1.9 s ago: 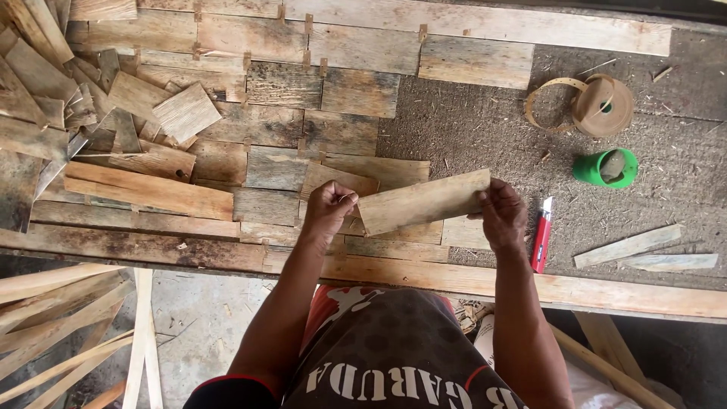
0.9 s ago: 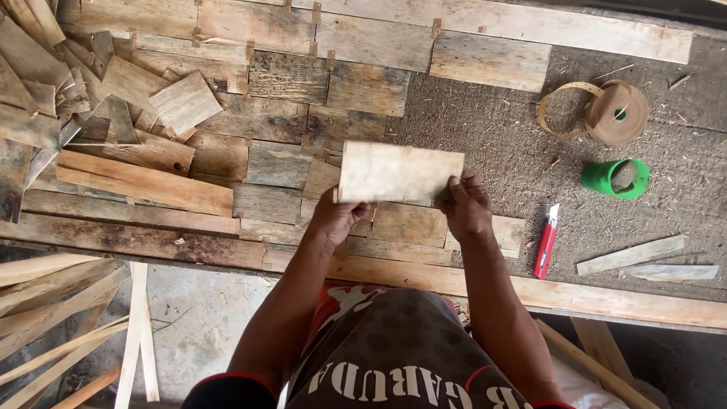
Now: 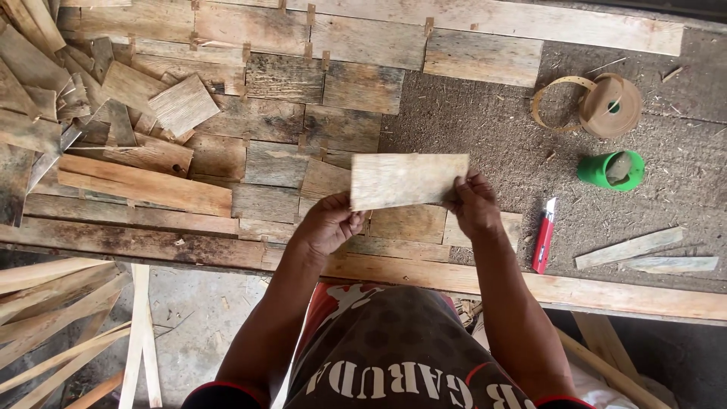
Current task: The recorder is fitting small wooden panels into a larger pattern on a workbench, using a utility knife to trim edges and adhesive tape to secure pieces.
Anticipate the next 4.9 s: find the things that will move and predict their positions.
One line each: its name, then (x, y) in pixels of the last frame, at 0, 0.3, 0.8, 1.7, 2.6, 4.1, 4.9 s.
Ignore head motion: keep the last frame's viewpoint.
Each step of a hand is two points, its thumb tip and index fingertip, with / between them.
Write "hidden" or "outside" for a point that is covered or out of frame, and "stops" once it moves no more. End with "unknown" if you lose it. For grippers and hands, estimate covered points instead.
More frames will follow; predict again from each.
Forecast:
pale rectangular wooden panel: (409, 181) (388, 172) (447, 144) (439, 137) (436, 139) (430, 134) (429, 136)
left hand: (357, 204)/(359, 206) (357, 239)/(358, 244) (313, 307)/(301, 306) (383, 185)/(377, 153) (379, 185)/(377, 158) (371, 174)/(388, 147) (372, 172)/(389, 147)
right hand: (458, 177)/(457, 174) (440, 180)/(440, 177) (497, 157)/(500, 150) (487, 146)/(493, 140) (482, 148)/(492, 145) (431, 119)/(430, 118) (441, 129)/(437, 121)

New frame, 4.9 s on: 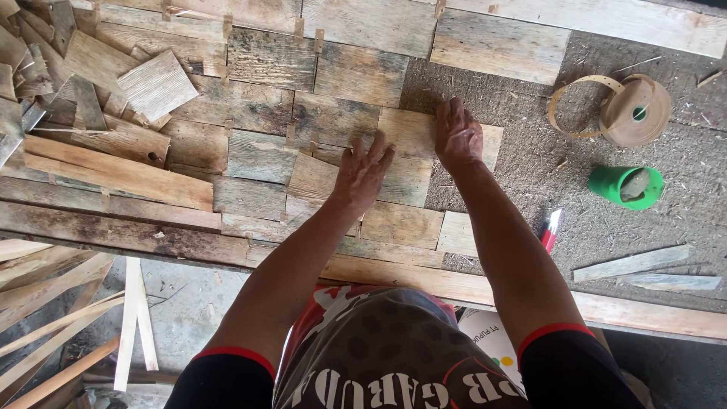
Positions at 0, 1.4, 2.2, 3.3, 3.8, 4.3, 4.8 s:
pale rectangular wooden panel: (436, 137) (450, 143) stops
left hand: (370, 171)/(391, 145) (369, 146)/(378, 125) (379, 192)/(364, 150) (376, 188)/(392, 151) stops
right hand: (449, 125)/(446, 116) (502, 186)/(502, 181) (435, 183)/(442, 188) (435, 180)/(448, 178) (433, 184)/(497, 140) (433, 184)/(493, 141) (433, 186)/(493, 145)

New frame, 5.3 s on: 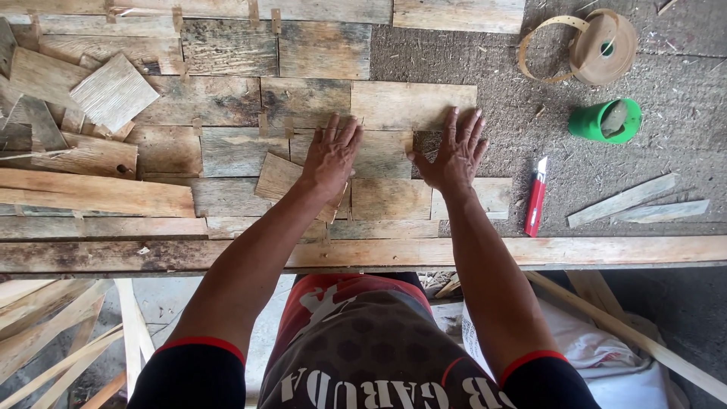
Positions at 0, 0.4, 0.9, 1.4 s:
left hand: (345, 169)/(360, 126) (360, 148)/(373, 128) (365, 155)/(391, 132) (365, 159)/(393, 134)
right hand: (405, 158)/(456, 108) (408, 160)/(458, 112) (417, 148)/(426, 125) (420, 131)/(427, 131)

